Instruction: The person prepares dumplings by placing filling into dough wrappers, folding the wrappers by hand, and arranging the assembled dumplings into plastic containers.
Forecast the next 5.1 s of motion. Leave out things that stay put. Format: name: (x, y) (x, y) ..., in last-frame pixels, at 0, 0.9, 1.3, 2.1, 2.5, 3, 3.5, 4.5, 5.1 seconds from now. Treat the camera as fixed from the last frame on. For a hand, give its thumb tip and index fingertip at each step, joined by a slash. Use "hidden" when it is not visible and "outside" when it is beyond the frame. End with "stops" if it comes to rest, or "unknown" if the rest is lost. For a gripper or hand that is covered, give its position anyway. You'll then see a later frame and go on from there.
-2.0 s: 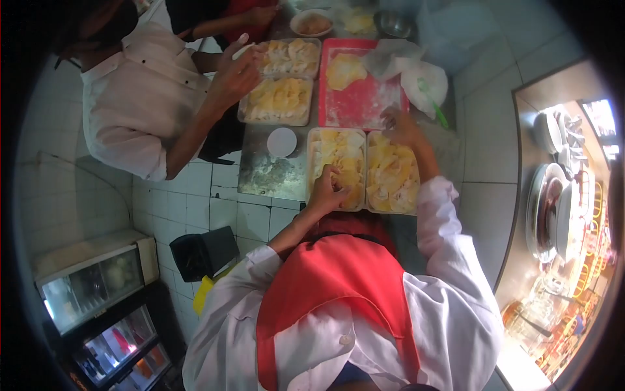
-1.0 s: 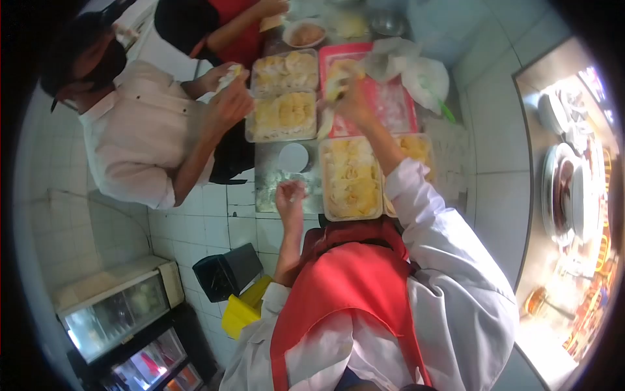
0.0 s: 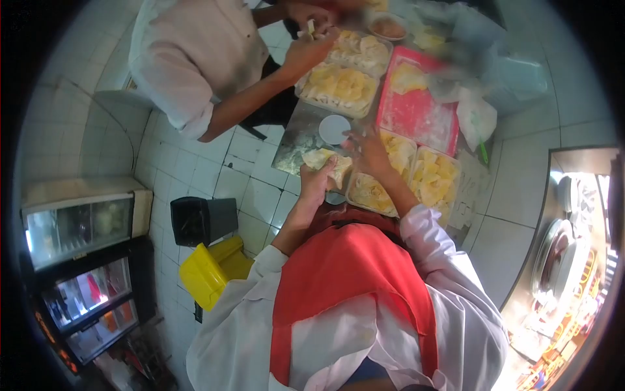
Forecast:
yellow dough wrapper: (327, 163) (321, 158) (331, 153) (367, 159) (412, 204) (435, 205) (436, 212) hidden hidden
left hand: (333, 156)/(333, 152) (331, 156)/(332, 149) (340, 149)/(340, 145) (371, 168)/(370, 159) (410, 211)/(408, 190) (424, 199)/(427, 178) (439, 183)/(437, 181) (354, 183)/(347, 183) (320, 172)/(314, 178)
right hand: (345, 143)/(348, 129) (336, 158)/(336, 131) (359, 156)/(357, 141) (379, 160)/(382, 133) (419, 202)/(426, 188) (439, 194)/(446, 186) (436, 204)/(443, 198) (412, 87)/(423, 87) (405, 87)/(413, 76)

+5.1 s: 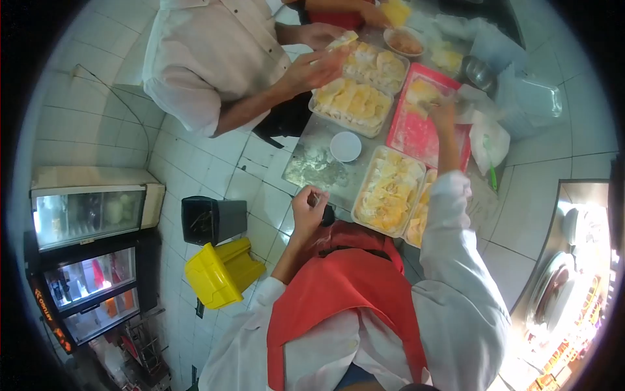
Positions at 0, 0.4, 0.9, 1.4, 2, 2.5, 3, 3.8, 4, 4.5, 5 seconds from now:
green plastic spoon: (492, 175) (492, 175) (492, 175) (492, 175) (492, 175) (492, 175) (492, 175) (492, 175) (492, 175) (492, 175) (491, 162)
yellow dough wrapper: (424, 96) (345, 173) (314, 171) (329, 172) (350, 168) (370, 187) (403, 185) (425, 228) (431, 237) (436, 235) hidden
left hand: (327, 190)/(320, 195) (334, 157)/(347, 153) (315, 162)/(315, 159) (339, 169)/(340, 166) (360, 163)/(359, 161) (373, 178)/(369, 180) (402, 199)/(404, 187) (423, 236)/(420, 223) (429, 242)/(433, 226) (430, 235)/(431, 220) (390, 200)/(383, 195)
right hand: (419, 107)/(428, 95) (350, 161)/(355, 129) (343, 159)/(348, 147) (337, 180)/(337, 150) (377, 173)/(377, 156) (388, 179)/(399, 151) (412, 189)/(427, 171) (438, 228)/(446, 216) (437, 227)/(447, 216) (448, 232)/(458, 221) (493, 165)/(504, 168)

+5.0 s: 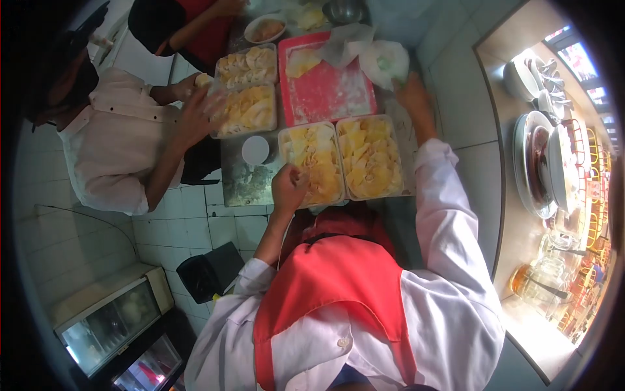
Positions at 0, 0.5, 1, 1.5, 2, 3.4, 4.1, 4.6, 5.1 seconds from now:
green plastic spoon: (396, 78) (398, 70) (409, 147) (397, 160) (397, 70) (391, 142) (397, 66) (400, 72) (403, 76)
left hand: (308, 172)/(298, 172) (262, 191)/(259, 196) (270, 182)/(268, 188) (266, 181)/(266, 185) stops
right hand: (397, 79)/(412, 75) (405, 72)/(409, 72) (425, 149)/(425, 151) (412, 160)/(416, 157) (406, 67)/(413, 70) (407, 134)/(412, 132) (406, 64)/(410, 63) (407, 72)/(414, 73) (414, 74)/(423, 81)

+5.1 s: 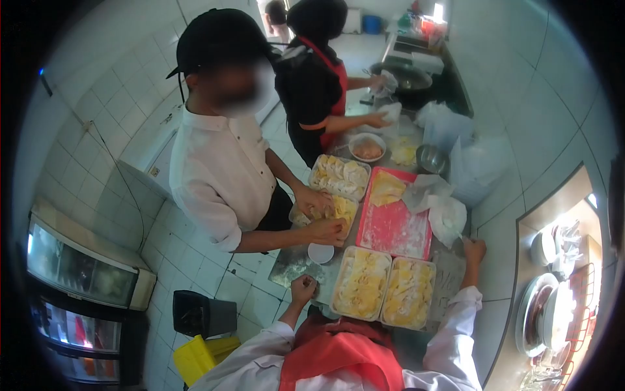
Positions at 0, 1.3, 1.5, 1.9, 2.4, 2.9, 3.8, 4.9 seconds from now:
clear plastic dumpling container: (361, 283) (361, 283) (361, 283) (361, 283) (361, 283) (361, 284) (361, 288) (372, 297)
clear plastic dumpling container: (408, 293) (408, 293) (408, 293) (408, 293) (408, 293) (408, 293) (418, 301) (432, 330)
green plastic spoon: (457, 234) (382, 296) (382, 285) (388, 266) (402, 253) (453, 233) (454, 238) (454, 238)
left hand: (315, 278)/(314, 279) (314, 278)/(313, 280) (315, 278)/(313, 280) (316, 277)/(314, 279) (317, 279)/(317, 280) (336, 293)/(334, 287) (332, 280)/(333, 272) (399, 282)/(402, 285)
right hand: (466, 234)/(470, 240) (395, 294)/(400, 292) (395, 284)/(401, 281) (398, 265)/(404, 262) (414, 254)/(418, 253) (452, 236)/(460, 233) (435, 313)/(434, 313) (437, 349)/(432, 347)

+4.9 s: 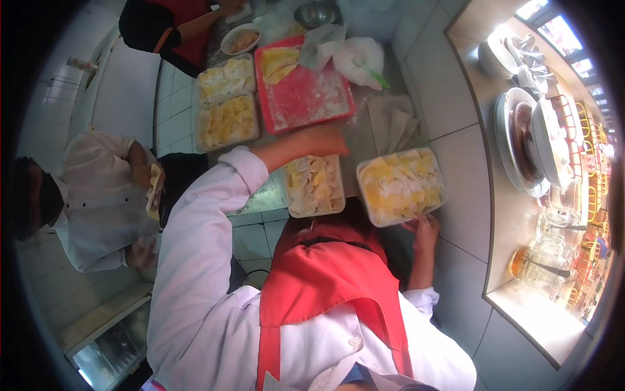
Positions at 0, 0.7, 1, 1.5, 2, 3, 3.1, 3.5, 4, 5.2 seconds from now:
clear plastic dumpling container: (313, 179) (305, 176) (301, 175) stops
clear plastic dumpling container: (401, 187) (373, 154) (369, 155) (347, 155) (345, 152) (336, 154) stops
yellow dough wrapper: hidden hidden hidden hidden hidden hidden (270, 65) (268, 63) (259, 78) (226, 211)
translucent plastic sheet with writing: (394, 122) (394, 122) (394, 122) (394, 122) (393, 140) (399, 132) (401, 122) stops
left hand: (331, 149)/(337, 150) (320, 146)/(322, 147) (309, 140)/(314, 133) (275, 189)/(273, 183) (346, 194)/(346, 187) (281, 174)/(268, 164) (268, 184)/(254, 177) (272, 186)/(263, 180) (257, 171)/(244, 160) (219, 204)/(228, 191)
right hand: (416, 207)/(411, 206) (401, 179)/(406, 183) (388, 186)/(389, 191) (346, 190)/(345, 195) (395, 149)/(412, 147) (379, 117)/(390, 100) (352, 116)/(358, 99) (278, 66)/(272, 56) (260, 77)/(261, 58) (234, 189)/(219, 166)

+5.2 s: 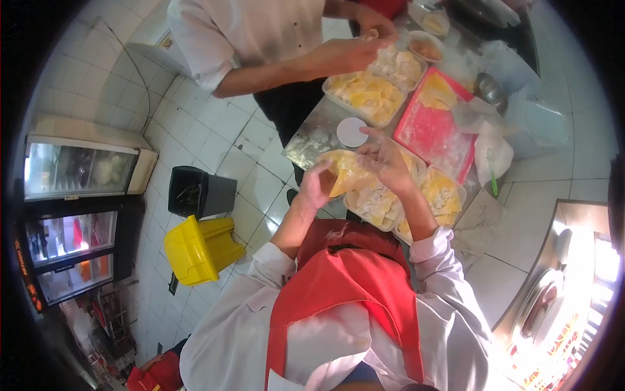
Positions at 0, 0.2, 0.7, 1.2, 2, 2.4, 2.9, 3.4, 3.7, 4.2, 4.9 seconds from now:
yellow dough wrapper: (347, 172) (356, 175) (373, 172) (385, 165) (389, 169) (388, 179) (387, 189) (388, 164) (390, 159) stops
left hand: (327, 153)/(343, 151) (349, 156)/(355, 155) (370, 160)/(374, 160) (384, 163)/(384, 164) (388, 160)/(390, 159) (384, 176)/(378, 180) (386, 189)/(386, 173) (380, 163)/(376, 162) (392, 171)/(385, 144) (387, 169)/(378, 147) (379, 158)/(374, 142)
right hand: (359, 158)/(362, 126) (369, 170)/(370, 139) (383, 173)/(391, 138) (392, 176)/(394, 150) (413, 170)/(406, 156) (399, 175)/(410, 141) (397, 180)/(406, 162) (403, 152)/(405, 138) (402, 146)/(403, 134) (433, 107)/(436, 97) (424, 98)/(440, 90)

